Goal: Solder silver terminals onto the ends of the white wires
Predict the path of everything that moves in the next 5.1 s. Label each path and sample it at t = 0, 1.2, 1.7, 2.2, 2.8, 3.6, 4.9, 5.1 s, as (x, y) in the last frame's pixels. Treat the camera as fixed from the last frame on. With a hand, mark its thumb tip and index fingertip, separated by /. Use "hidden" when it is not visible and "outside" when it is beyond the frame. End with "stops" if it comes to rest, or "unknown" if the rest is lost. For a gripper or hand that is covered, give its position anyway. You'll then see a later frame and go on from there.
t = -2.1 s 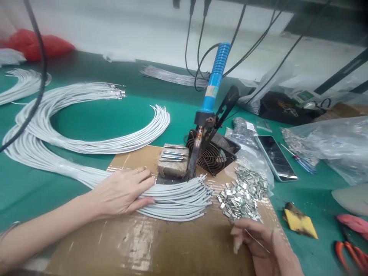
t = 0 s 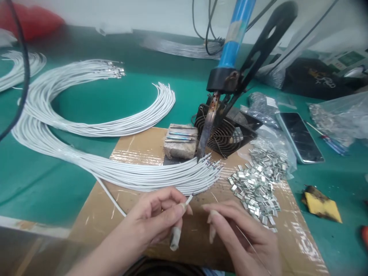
red-handled scissors: outside outside hidden hidden (224, 258) (258, 244) (353, 257) (352, 255)
single white wire: (115, 203) (119, 210) (116, 215) (117, 214) (116, 213) (114, 213) (165, 205) (132, 203)
thin solder wire: (252, 247) hidden hidden hidden hidden outside hidden hidden
left hand: (190, 203)/(186, 210) (210, 231)/(191, 249) (201, 205)/(195, 214) (209, 219)/(200, 233) (200, 224)/(193, 229) (201, 217)/(194, 231) (159, 192)/(162, 185) (154, 194)/(160, 187)
right hand: (204, 209)/(200, 206) (321, 219)/(263, 209) unknown

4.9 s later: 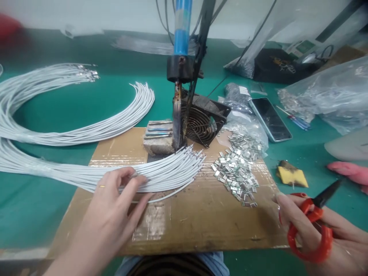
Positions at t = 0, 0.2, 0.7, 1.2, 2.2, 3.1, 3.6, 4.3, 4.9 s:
red-handled scissors: (313, 213) (311, 212) (319, 218) (283, 225) (241, 224) (218, 239) (208, 245) (207, 245) (219, 240)
single white wire: (151, 202) (114, 206) stops
small bunch of white wires: hidden hidden hidden (103, 206) (100, 208) (91, 209) (88, 211) stops
thin solder wire: hidden hidden hidden (294, 237) (266, 250) (246, 257) (237, 259) (236, 259) (247, 257)
left hand: (144, 191)/(146, 183) (138, 193)/(144, 186) (136, 198)/(141, 193) (182, 226)/(180, 220) (189, 206)/(176, 222) (188, 213)/(179, 227) (187, 218)/(180, 226) (186, 219)/(180, 223) (186, 217)/(186, 221)
right hand: (270, 199)/(278, 197) (265, 198)/(275, 195) (271, 205)/(282, 201) (247, 211)/(252, 209) (212, 211)/(212, 225) unknown

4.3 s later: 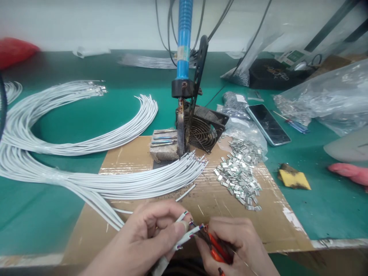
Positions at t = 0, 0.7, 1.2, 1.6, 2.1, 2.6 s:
red-handled scissors: (214, 246) (226, 239) (211, 241) (209, 240) (213, 241) (209, 240)
thin solder wire: (243, 261) (253, 258) (245, 264) stops
left hand: (193, 218)/(188, 225) (194, 216)/(193, 223) (189, 215)/(187, 226) (191, 222)/(189, 231) (193, 222)/(193, 235) (189, 214)/(187, 221)
right hand: (205, 244)/(227, 255) (211, 220)/(237, 250) (203, 230)/(224, 248) (204, 237)/(222, 249) (207, 230)/(228, 247) (204, 232)/(225, 249)

